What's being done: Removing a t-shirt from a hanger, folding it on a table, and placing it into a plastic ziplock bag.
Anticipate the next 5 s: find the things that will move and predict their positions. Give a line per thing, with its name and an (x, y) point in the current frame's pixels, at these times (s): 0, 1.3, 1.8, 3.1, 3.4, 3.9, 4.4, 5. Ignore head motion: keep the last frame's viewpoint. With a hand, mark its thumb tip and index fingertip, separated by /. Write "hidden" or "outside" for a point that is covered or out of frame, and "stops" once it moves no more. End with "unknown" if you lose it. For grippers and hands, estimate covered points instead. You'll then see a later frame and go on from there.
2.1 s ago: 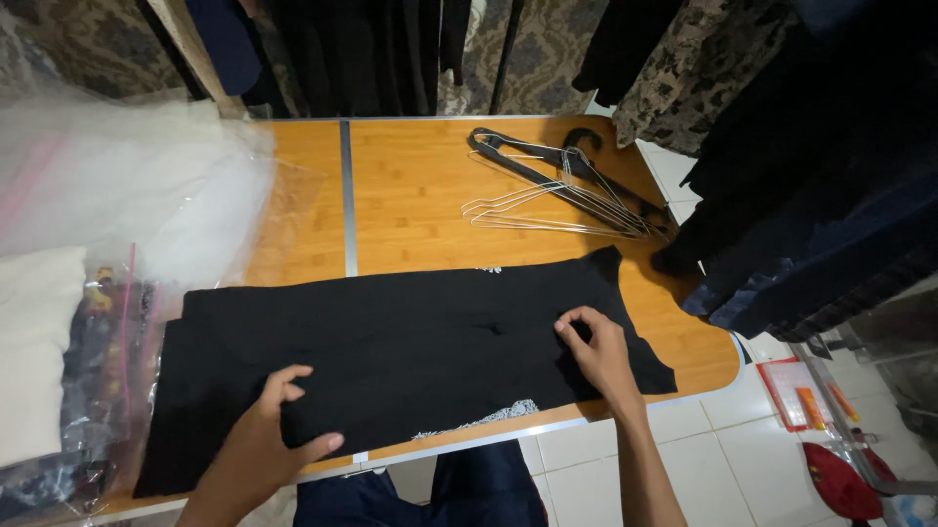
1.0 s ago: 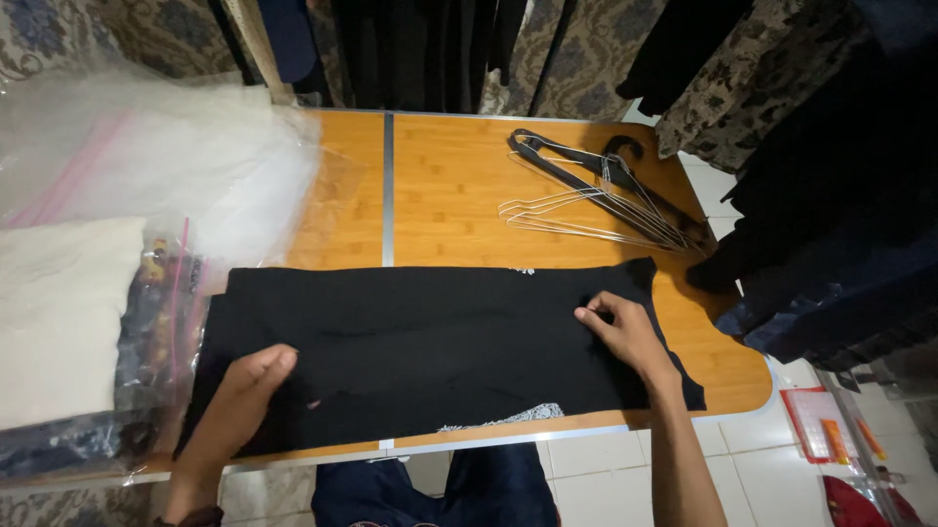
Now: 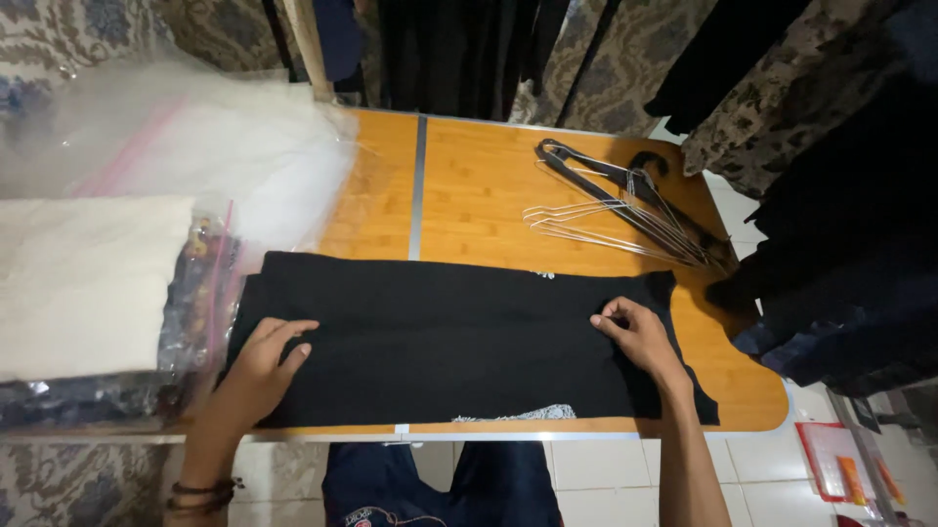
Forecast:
black t-shirt with white print: (463, 344) (452, 348) (462, 354) (458, 348) (462, 341) (475, 342) (475, 344) (483, 344)
left hand: (304, 346)/(312, 329) (392, 316)/(387, 285) (402, 329)/(376, 286) (405, 288)/(378, 256) (384, 308)/(360, 264) (342, 318)/(310, 277) (265, 359)/(214, 351) (284, 350)/(259, 330)
right hand: (594, 320)/(607, 324) (460, 353)/(476, 310) (565, 318)/(589, 281) (608, 282)/(648, 260) (568, 305)/(589, 268) (511, 346)/(528, 302) (308, 306)/(328, 272) (318, 308)/(318, 288)

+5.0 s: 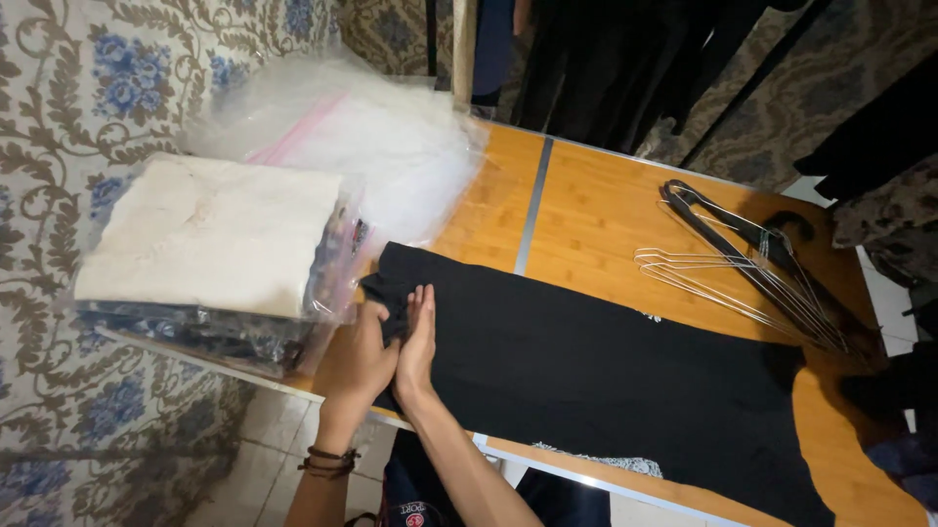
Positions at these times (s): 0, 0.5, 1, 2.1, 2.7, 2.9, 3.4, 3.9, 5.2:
black t-shirt with white print: (579, 378) (609, 384) (603, 382) (618, 394) (611, 395) (653, 402) (704, 407) (714, 415) (757, 422)
left hand: (397, 337)/(380, 314) (437, 350)/(446, 322) (386, 337)/(400, 320) (444, 315)/(470, 287) (441, 298)/(460, 294) (499, 293)/(507, 286) (749, 338)/(753, 313) (848, 377)/(832, 366) (771, 456)/(781, 410)
right hand: (430, 306)/(429, 288) (457, 306)/(434, 309) (411, 317)/(441, 294) (405, 379)/(430, 341) (425, 394)/(419, 367) (482, 389)/(482, 371) (716, 447)/(739, 437) (826, 487)/(828, 487) outside

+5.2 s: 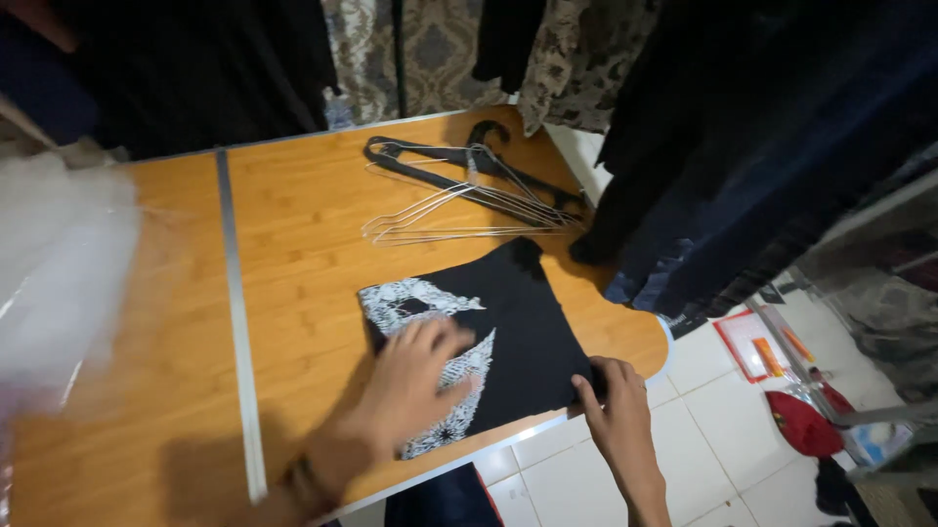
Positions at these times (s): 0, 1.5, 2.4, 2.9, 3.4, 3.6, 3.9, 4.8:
black t-shirt with white print: (472, 347) (328, 378) (308, 368) (334, 383) (324, 381) (328, 383) (321, 397) (302, 452)
left hand: (478, 376)/(472, 331) (185, 367)/(180, 377) (278, 422)/(263, 401) (375, 487)/(380, 465) (396, 499)/(362, 467) (370, 502)/(361, 478) outside/(304, 506) outside
right hand: (577, 377)/(590, 367) (257, 263)/(276, 267) (358, 277)/(365, 267) (433, 334)/(440, 330) (458, 368)/(428, 337) (452, 377)/(438, 354) (453, 443)/(443, 400) (454, 422)/(444, 425)

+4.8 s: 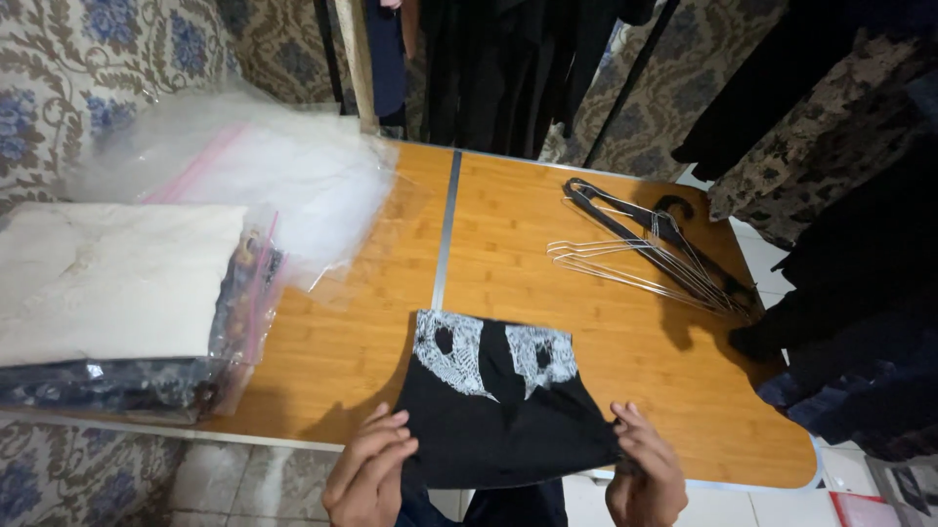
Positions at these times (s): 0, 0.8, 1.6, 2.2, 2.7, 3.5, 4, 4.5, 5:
black t-shirt with white print: (498, 403) (482, 380) (477, 382) (476, 378) (474, 390) (474, 360) (471, 361) (472, 371) (477, 365)
left hand: (411, 444)/(414, 442) (406, 253)/(407, 257) (411, 320)/(404, 318) (413, 357)/(390, 357) (407, 422)/(389, 439) (398, 397)/(389, 402) (397, 363)/(386, 383) (417, 382)/(391, 348) (453, 391)/(409, 349)
right hand: (622, 441)/(618, 439) (546, 283)/(551, 277) (541, 314)/(555, 303) (539, 335)/(561, 316) (542, 441)/(562, 456) (541, 437)/(551, 430) (543, 378)/(552, 392) (526, 384)/(547, 366) (469, 388)/(501, 351)

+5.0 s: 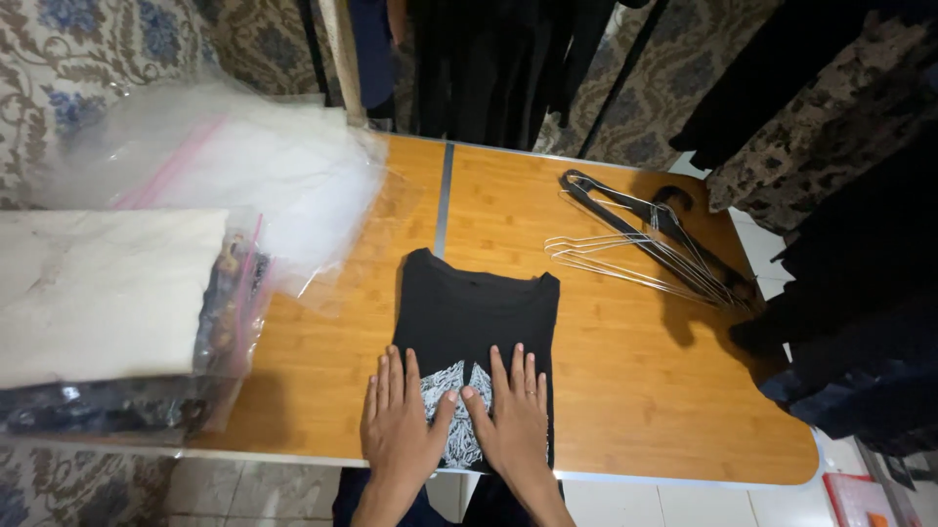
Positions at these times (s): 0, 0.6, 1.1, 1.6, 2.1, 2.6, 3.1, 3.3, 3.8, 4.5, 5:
clear plastic ziplock bag: hidden hidden (256, 210) (267, 197) (373, 211) (461, 245) (491, 240) (494, 234) (487, 230) (449, 227) (455, 238)
left hand: (451, 391)/(404, 350) (458, 360)/(447, 323) (321, 270)/(310, 243) (323, 260)/(325, 253) (338, 269)/(332, 226) (418, 255)/(417, 252) (490, 249)/(488, 229) (477, 288)/(478, 254) (473, 297)/(478, 267) (466, 287)/(463, 279) (473, 301)/(476, 285)
right hand: (466, 388)/(499, 349) (453, 353)/(459, 319) (340, 280)/(336, 253) (345, 234)/(347, 227) (439, 221)/(437, 209) (543, 275)/(567, 252) (490, 285)/(517, 253) (532, 264)/(523, 256) (511, 280)/(498, 272) (473, 292)/(467, 290) (494, 280)/(484, 292)

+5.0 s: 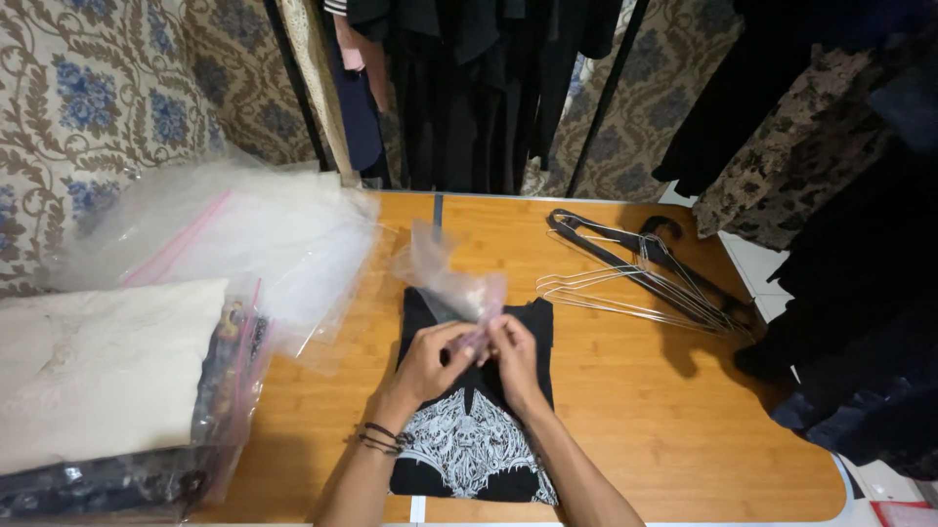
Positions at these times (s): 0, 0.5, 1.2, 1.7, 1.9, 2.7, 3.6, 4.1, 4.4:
clear plastic ziplock bag: (451, 285) (450, 284) (432, 282) (435, 286) (438, 281) (441, 296) (477, 292) (466, 293) (476, 303)
left hand: (472, 345)/(474, 329) (474, 339)/(471, 327) (469, 339)/(467, 333) (471, 350)/(461, 349) (473, 341)/(465, 335) (458, 335)/(462, 317) (416, 314)/(413, 323) (473, 347)/(463, 342) (436, 329)/(431, 331)
right hand: (493, 323)/(485, 335) (498, 321)/(497, 328) (485, 339)/(488, 342) (482, 344)/(486, 330) (480, 341)/(485, 339) (497, 337)/(493, 329) (546, 311)/(534, 318) (528, 322)/(524, 314) (547, 315)/(534, 304)

